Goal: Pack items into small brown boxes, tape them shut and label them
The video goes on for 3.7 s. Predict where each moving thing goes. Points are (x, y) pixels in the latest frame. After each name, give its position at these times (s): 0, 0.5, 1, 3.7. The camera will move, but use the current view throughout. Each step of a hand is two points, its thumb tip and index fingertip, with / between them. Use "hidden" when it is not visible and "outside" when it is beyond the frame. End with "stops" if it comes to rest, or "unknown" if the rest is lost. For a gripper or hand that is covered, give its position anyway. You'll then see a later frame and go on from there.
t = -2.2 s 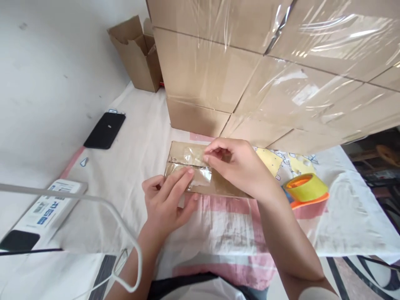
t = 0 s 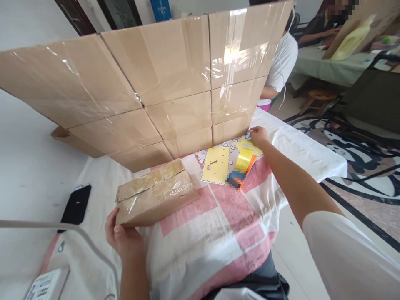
small white label sticker: (249, 133) (252, 136) hidden (186, 185)
left hand: (120, 224)/(117, 212) (121, 224)/(117, 212) (123, 223)/(116, 212) (119, 223)/(111, 201)
right hand: (250, 134)/(249, 131) (251, 138)/(248, 139) (251, 153)/(245, 146) (193, 205)/(185, 183)

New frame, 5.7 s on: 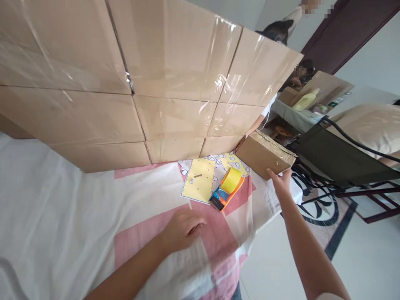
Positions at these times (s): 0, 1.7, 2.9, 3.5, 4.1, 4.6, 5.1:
small brown taped box: (266, 154) (279, 170) (287, 170) (255, 133) hidden hidden hidden
red snack packet: hidden hidden hidden hidden hidden (58, 111) (55, 103)
left hand: (196, 224)/(202, 228) (198, 219)/(206, 223) (247, 163)/(246, 159) (171, 189)/(169, 190) outside outside outside
right hand: (268, 168)/(281, 165) (284, 184)/(304, 176) (287, 183)/(313, 182) (248, 142)/(263, 141) (127, 154)/(122, 152) (17, 118)/(37, 116) (68, 106)/(65, 104)

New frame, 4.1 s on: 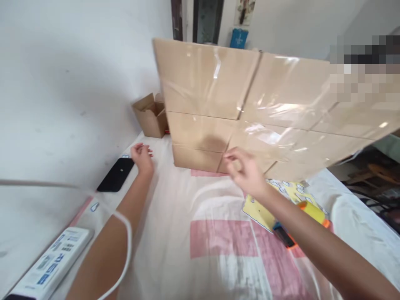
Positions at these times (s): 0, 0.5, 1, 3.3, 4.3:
small brown cardboard box: hidden (184, 118) (184, 118) (213, 239) (216, 267)
red snack packet: hidden (170, 123) (170, 118) (299, 253) (229, 266)
left hand: (148, 147)/(144, 146) (136, 146)/(138, 146) (138, 143)/(143, 144) (172, 215)/(170, 219) outside/(190, 270)
right hand: (227, 162)/(223, 160) (153, 125)/(159, 125) (174, 121)/(173, 119) (362, 269)/(341, 256) (268, 257)/(273, 223)

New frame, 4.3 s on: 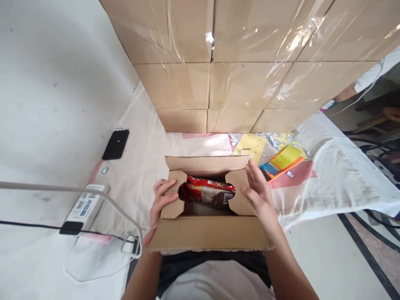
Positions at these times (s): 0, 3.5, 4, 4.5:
small brown cardboard box: (209, 203) (199, 170) stops

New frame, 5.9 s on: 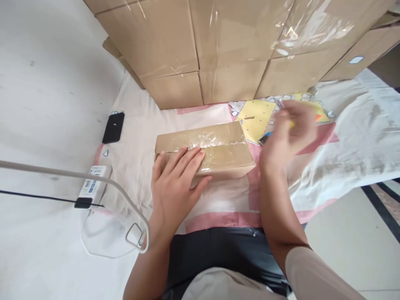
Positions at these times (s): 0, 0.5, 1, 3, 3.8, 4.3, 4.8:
small brown cardboard box: (205, 152) (186, 134) (182, 133) (197, 136) (190, 136) stops
orange tape dispenser with yellow tape: (291, 127) (279, 126) (271, 125) (270, 118) (268, 123) (271, 128) (266, 135)
left hand: (208, 172)/(205, 151) (202, 153)/(201, 132) (203, 155)/(199, 134) (200, 157)/(200, 137) (266, 139)/(261, 134) (267, 146)/(267, 144) (273, 155)/(271, 152)

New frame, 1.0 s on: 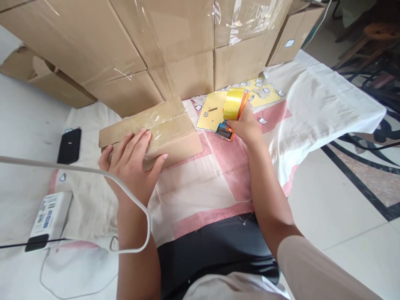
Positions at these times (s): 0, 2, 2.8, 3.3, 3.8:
small brown cardboard box: (152, 137) (159, 136) (144, 136) stops
orange tape dispenser with yellow tape: (233, 112) (231, 106) (230, 111) (232, 114) (228, 122)
left hand: (163, 153)/(152, 132) (158, 156)/(154, 135) (228, 126)/(223, 122) (231, 132)/(231, 130) (237, 139)/(234, 137)
right hand: (227, 123)/(231, 97) (224, 123)/(238, 107) (227, 121)/(236, 112) (244, 103)/(242, 108) (238, 103)/(239, 119)

